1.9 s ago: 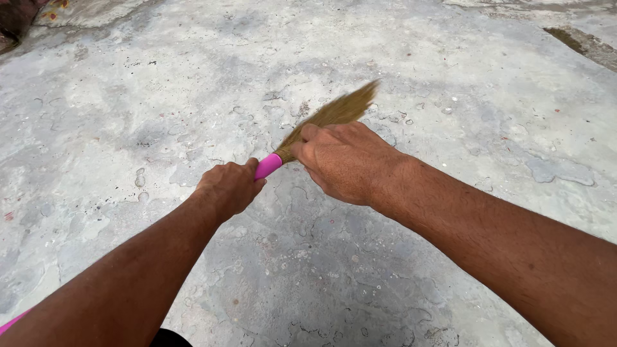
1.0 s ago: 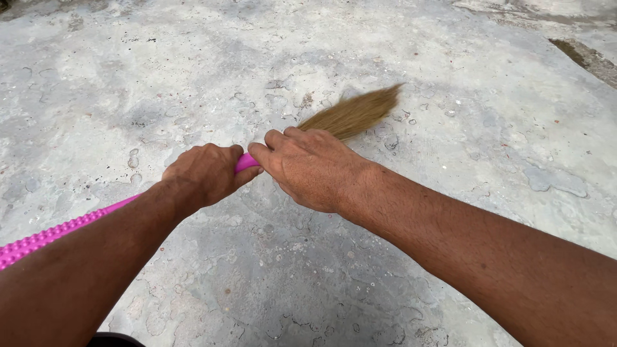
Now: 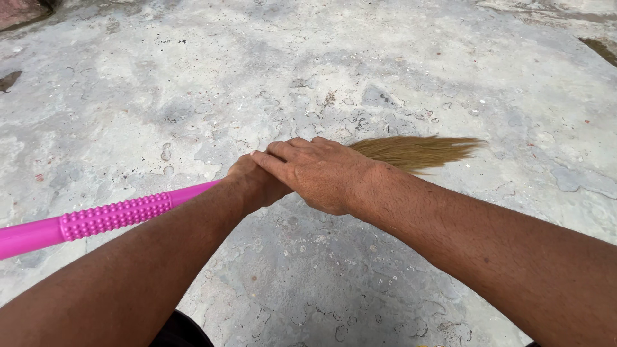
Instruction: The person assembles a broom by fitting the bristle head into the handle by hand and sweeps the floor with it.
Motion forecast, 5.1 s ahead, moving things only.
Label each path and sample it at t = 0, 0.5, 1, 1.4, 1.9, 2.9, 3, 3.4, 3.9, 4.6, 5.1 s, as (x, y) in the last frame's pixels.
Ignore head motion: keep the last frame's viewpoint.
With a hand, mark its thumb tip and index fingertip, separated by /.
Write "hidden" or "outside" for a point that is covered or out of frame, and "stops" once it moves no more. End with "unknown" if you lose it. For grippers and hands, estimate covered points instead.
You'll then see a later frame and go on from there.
grass broom with pink handle: (294, 172) (302, 175) (251, 139) (294, 183) (357, 178) (367, 115) (341, 94) (391, 133) (346, 103) (369, 109) (360, 106)
left hand: (292, 191)/(291, 178) (304, 186)/(283, 182) (254, 155)/(230, 152) (296, 198)/(275, 189) (367, 192)/(340, 183) (362, 128)/(348, 131) (346, 102)/(322, 110) (386, 135)/(364, 130) (347, 116)/(319, 120) (370, 118)/(337, 124) (364, 120)/(332, 126)
right hand: (306, 173)/(254, 157) (309, 178)/(285, 143) (330, 179)/(305, 143) (305, 190)/(278, 156) (383, 167)/(354, 131) (409, 122)/(385, 105) (414, 113)/(391, 101) (428, 100)/(414, 94) (434, 129)/(410, 113) (451, 112)/(423, 96) (448, 126)/(421, 118)

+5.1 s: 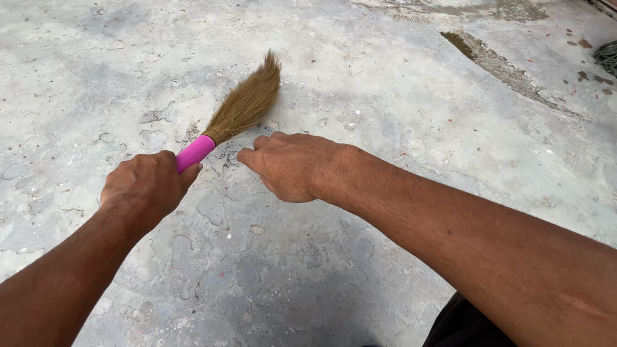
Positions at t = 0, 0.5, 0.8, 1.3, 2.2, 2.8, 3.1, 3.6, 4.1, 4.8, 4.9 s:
grass broom with pink handle: (196, 152) (222, 161) (222, 165) (199, 158) (164, 173) (110, 179) (230, 186) (267, 168) (116, 162) (227, 151) (237, 148)
left hand: (201, 170)/(168, 182) (230, 175)/(201, 182) (227, 177)/(198, 181) (206, 176)/(175, 191) (168, 195)/(140, 202) (114, 199)/(82, 214) (218, 209)/(209, 195) (266, 181)/(250, 174) (117, 190)/(91, 199) (207, 200)/(200, 201) (217, 198)/(208, 200)
right hand: (274, 175)/(250, 165) (264, 164)/(221, 149) (260, 167)/(221, 149) (261, 179)/(216, 160) (255, 189)/(216, 178) (255, 187)/(217, 177) (259, 176)/(231, 163) (299, 166)/(271, 157) (234, 193)/(190, 182) (234, 199)/(210, 177) (243, 197)/(221, 172)

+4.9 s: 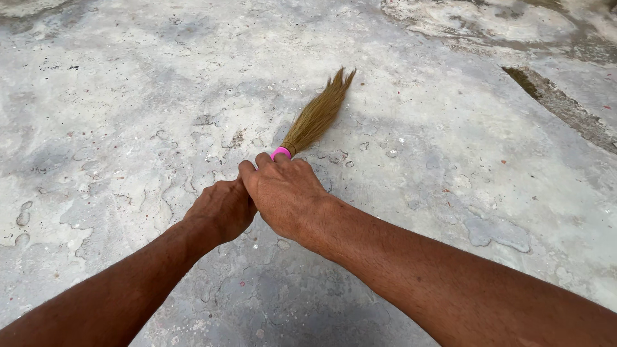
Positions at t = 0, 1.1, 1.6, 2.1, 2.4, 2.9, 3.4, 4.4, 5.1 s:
grass broom with pink handle: (278, 157) (267, 161) (301, 209) (316, 157) (344, 173) (263, 147) (273, 157) (313, 213) (283, 194)
left hand: (252, 201)/(244, 201) (253, 185)/(237, 179) (303, 218)/(278, 212) (292, 176)/(285, 161) (340, 192)/(325, 194) (268, 160)/(242, 159) (275, 168)/(248, 170) (313, 227)/(294, 216) (294, 209)/(264, 209)
right hand: (276, 204)/(260, 178) (336, 180)/(322, 158) (307, 197)/(297, 168) (371, 169)/(360, 156) (354, 195)/(343, 174) (342, 183)/(317, 151) (316, 184)/(297, 161) (312, 203)/(291, 163) (312, 194)/(294, 168)

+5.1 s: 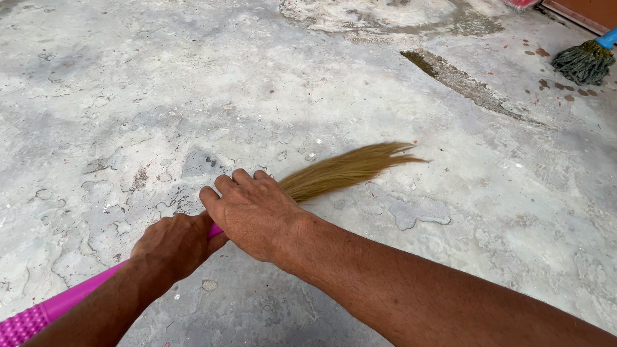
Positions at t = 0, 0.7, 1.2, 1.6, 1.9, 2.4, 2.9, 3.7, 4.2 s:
grass broom with pink handle: (218, 227) (203, 207) (216, 218) (241, 229) (196, 195) (224, 242) (153, 206) (195, 168) (253, 171)
left hand: (232, 241)/(200, 249) (214, 225)/(188, 231) (227, 236)/(189, 241) (239, 243)/(217, 244) (206, 211)/(177, 224) (234, 259)/(200, 262) (160, 223)/(140, 221) (208, 180)/(189, 190) (246, 211)/(232, 212)
right hand: (245, 223)/(219, 200) (237, 220)/(212, 198) (243, 228)/(223, 205) (245, 228)/(219, 204) (244, 222)/(221, 203) (241, 230)/(211, 202) (196, 225)/(164, 193) (213, 196)/(225, 195) (232, 194)/(245, 191)

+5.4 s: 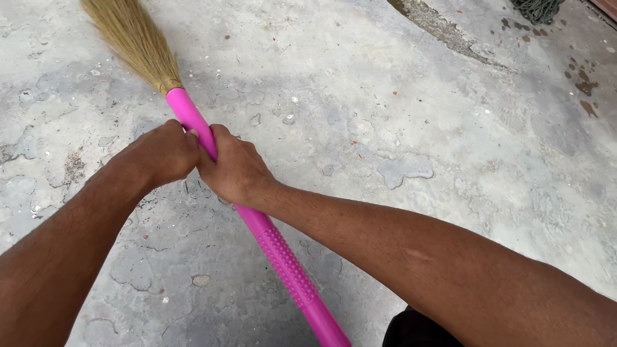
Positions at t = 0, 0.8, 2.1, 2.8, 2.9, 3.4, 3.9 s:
grass broom with pink handle: (190, 117) (194, 124) (209, 130) (242, 112) (263, 124) (187, 101) (115, 130)
left hand: (196, 130)/(187, 147) (242, 128)/(217, 114) (113, 200)/(117, 199) (176, 206)/(184, 194) (188, 193)/(190, 186) (131, 155)/(136, 144) (99, 181)/(96, 166)
right hand: (191, 152)/(201, 152) (234, 144)/(254, 144) (196, 150)/(213, 159) (227, 142)/(240, 147) (242, 141)/(254, 149) (203, 139)/(210, 128) (137, 159)/(152, 131)

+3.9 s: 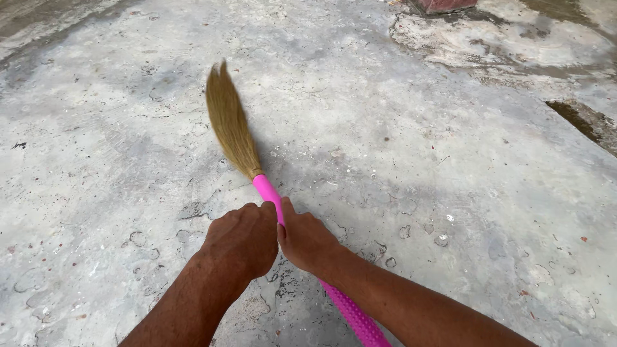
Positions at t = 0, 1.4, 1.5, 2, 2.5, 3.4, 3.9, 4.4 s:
grass broom with pink handle: (268, 194) (304, 270) (274, 274) (259, 231) (233, 204) (302, 144) (305, 178) (354, 143)
left hand: (260, 244)/(258, 229) (249, 240)/(250, 238) (245, 241)/(244, 243) (269, 256)/(260, 245) (333, 230)/(311, 194) (288, 189)/(285, 172) (286, 184)/(281, 182) (312, 189)/(306, 186)
right hand: (282, 222)/(294, 197) (311, 314)/(315, 284) (292, 315)/(293, 288) (249, 246)/(253, 257) (272, 240)/(277, 226) (313, 176)/(317, 167) (318, 198)/(320, 191) (348, 165)/(358, 167)

